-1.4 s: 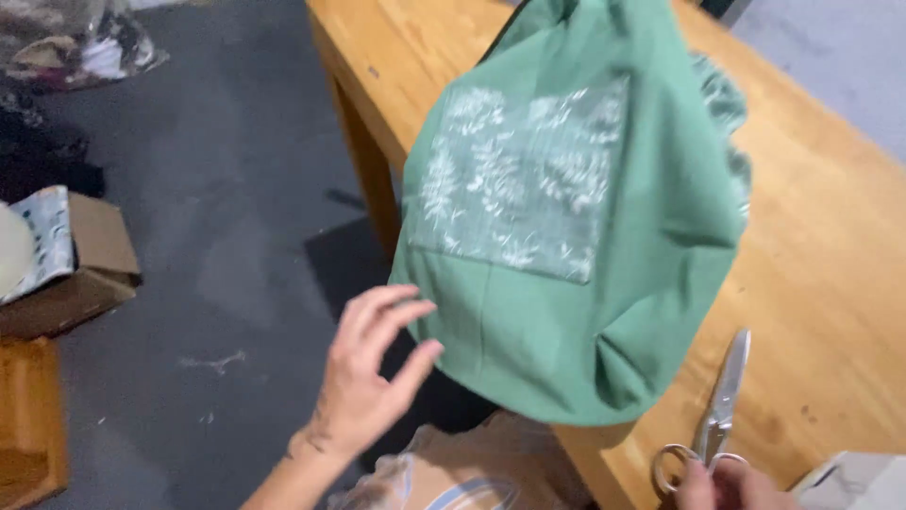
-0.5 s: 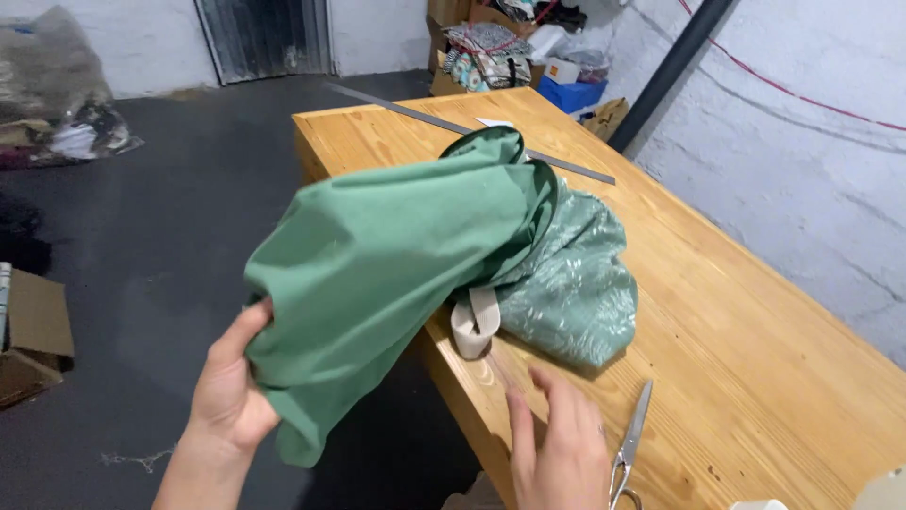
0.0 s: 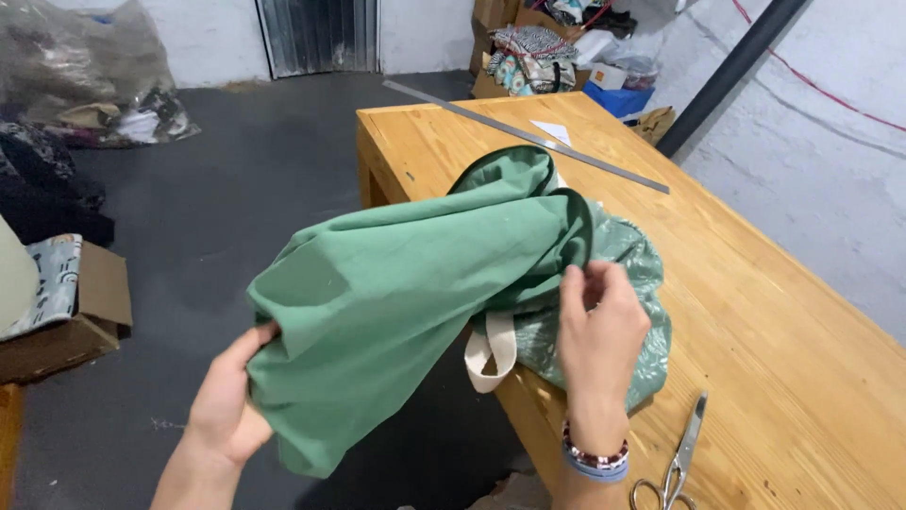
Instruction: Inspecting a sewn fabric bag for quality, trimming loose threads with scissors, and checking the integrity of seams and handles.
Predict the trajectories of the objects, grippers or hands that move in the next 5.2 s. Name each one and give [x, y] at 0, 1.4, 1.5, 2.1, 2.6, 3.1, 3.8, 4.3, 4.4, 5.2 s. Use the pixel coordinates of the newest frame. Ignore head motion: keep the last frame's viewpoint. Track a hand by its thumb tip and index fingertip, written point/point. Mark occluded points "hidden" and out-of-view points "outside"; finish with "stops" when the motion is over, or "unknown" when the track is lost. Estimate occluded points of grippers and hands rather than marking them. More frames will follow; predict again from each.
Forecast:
green leaf-print fabric bag with white handles: [460, 290] [589, 325] [587, 330] [468, 156] [511, 256] [496, 267] [266, 374] [287, 396] [289, 394] [311, 397]
left hand: [271, 322]/[299, 314] [518, 349]/[527, 242] [520, 327]/[538, 279] [546, 280]/[556, 274] [505, 297]/[523, 254] [418, 325]/[453, 328] [195, 347]/[191, 320] [198, 360]/[202, 358] [186, 366]/[189, 351] [242, 448]/[228, 392]
right hand: [573, 270]/[575, 277] [621, 275]/[654, 300] [598, 257]/[615, 252] [547, 353]/[538, 356] [574, 304]/[585, 295] [446, 172]/[452, 127] [216, 272]/[256, 292] [387, 323]/[385, 313] [388, 329]/[393, 316] [423, 363]/[413, 352]

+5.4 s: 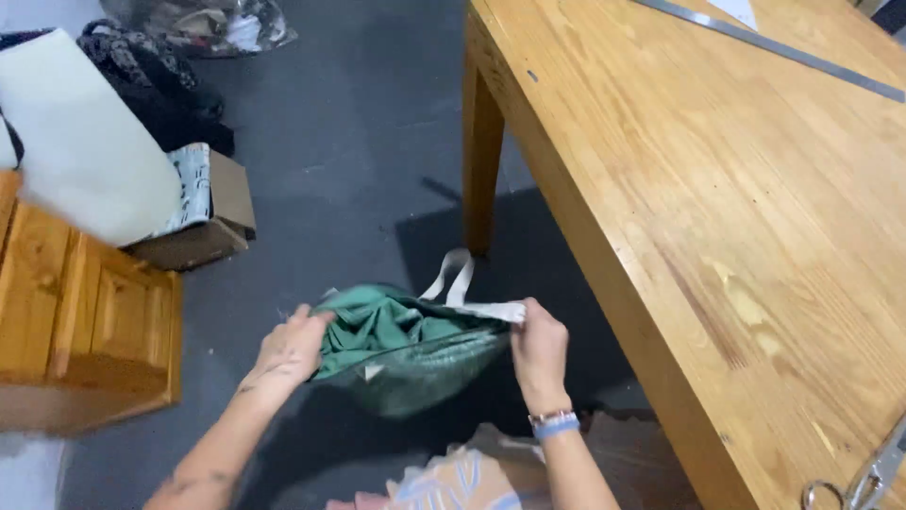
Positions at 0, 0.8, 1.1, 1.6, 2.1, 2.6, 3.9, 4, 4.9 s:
green leaf-print fabric bag with white handles: [411, 347] [393, 358] [402, 318] [382, 380] [425, 354] [475, 188] outside outside outside
left hand: [322, 356]/[338, 332] [265, 358]/[301, 320] [307, 356]/[330, 317] [234, 375]/[292, 337] [316, 407]/[342, 289] [190, 36]/outside outside outside outside
right hand: [520, 340]/[509, 333] [518, 333]/[504, 307] [504, 314]/[488, 289] [523, 316]/[502, 289] [586, 325]/[563, 293] [887, 117]/[870, 36] outside outside outside

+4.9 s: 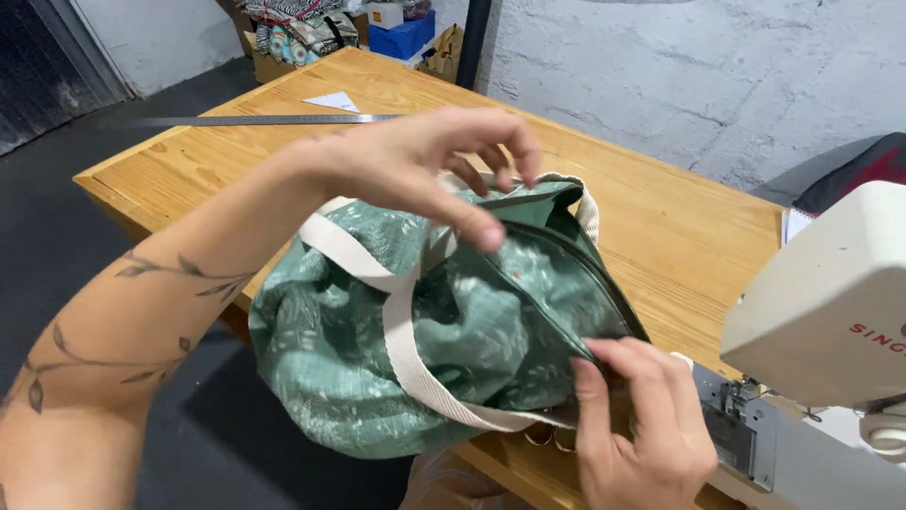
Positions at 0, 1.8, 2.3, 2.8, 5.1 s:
green leaf-print fabric bag with white handles: [446, 319] outside outside outside outside
left hand: [495, 241]/[523, 192] outside outside outside outside
right hand: [580, 350]/[587, 343] outside unknown

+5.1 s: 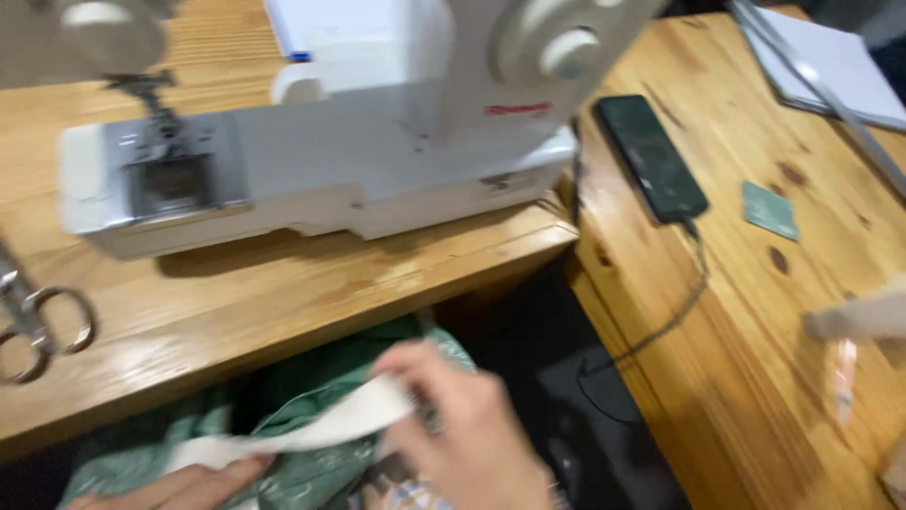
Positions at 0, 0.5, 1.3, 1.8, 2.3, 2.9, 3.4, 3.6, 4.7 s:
green leaf-print fabric bag with white handles: [269, 425] [250, 501] outside outside outside outside outside outside outside
left hand: outside/[234, 477] outside outside outside outside outside outside outside outside

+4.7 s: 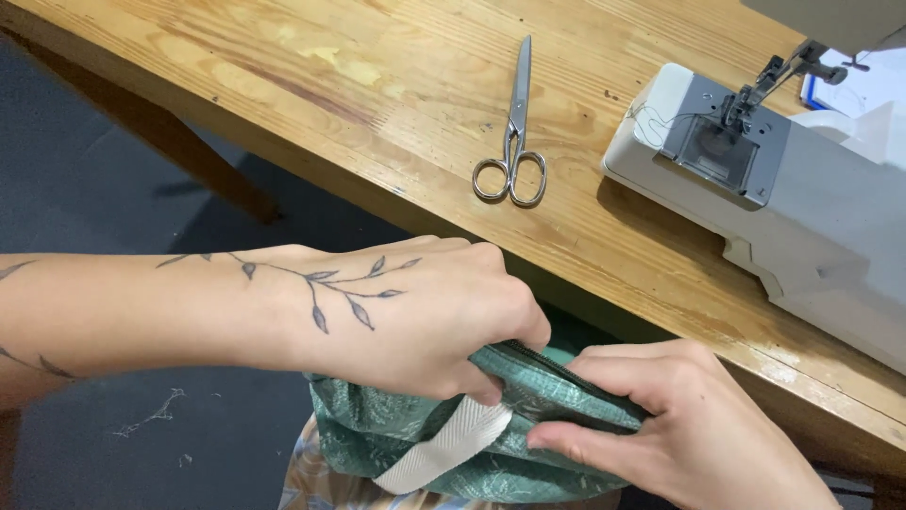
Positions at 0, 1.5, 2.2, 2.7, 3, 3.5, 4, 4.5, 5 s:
green leaf-print fabric bag with white handles: [474, 425] [488, 423] [511, 397] [511, 389] [518, 386] [495, 364] [493, 366] [507, 358] [527, 363]
left hand: [485, 403]/[476, 359] [466, 402]/[536, 395] [465, 415]/[469, 424] [488, 372]/[479, 395] [493, 437]/[482, 431] [462, 417]/[475, 412] [461, 388]/[477, 397] [490, 376]/[499, 386] [493, 361]/[492, 367]
right hand: [532, 429]/[571, 432] [542, 459]/[577, 449] [534, 468]/[627, 450] [531, 466]/[620, 448] [525, 486]/[614, 464] [491, 436]/[508, 412] [495, 412]/[504, 397] [589, 373]/[575, 375] outside

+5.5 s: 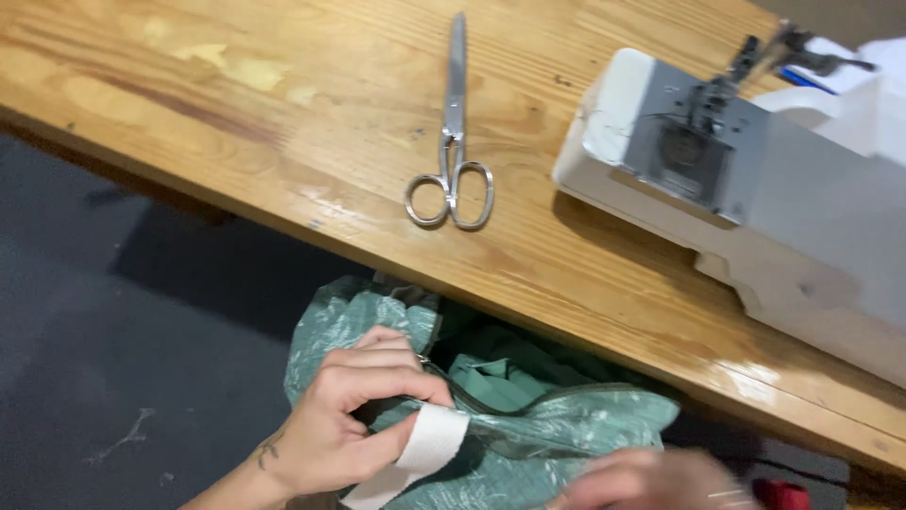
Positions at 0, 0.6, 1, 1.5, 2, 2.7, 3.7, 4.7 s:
green leaf-print fabric bag with white handles: [481, 411] [465, 395] [465, 395] [470, 389] [459, 383] [449, 404] [474, 404] [482, 408]
small sewing pin: [689, 349] [470, 430] [452, 422] [456, 415] [446, 440] [432, 475] hidden hidden
left hand: [440, 409]/[446, 410] [441, 415]/[436, 405] [443, 409]/[428, 399] [436, 403]/[421, 397] [408, 410]/[424, 413] [400, 462]/[419, 468] [480, 476]/[468, 446] [522, 477]/[515, 451]
right hand: outside [488, 469]/[526, 506] [456, 448]/[473, 469] [452, 435]/[468, 452] [450, 441]/[456, 445] [442, 462]/[451, 480] [596, 467]/[627, 427] [532, 465]/[537, 441]

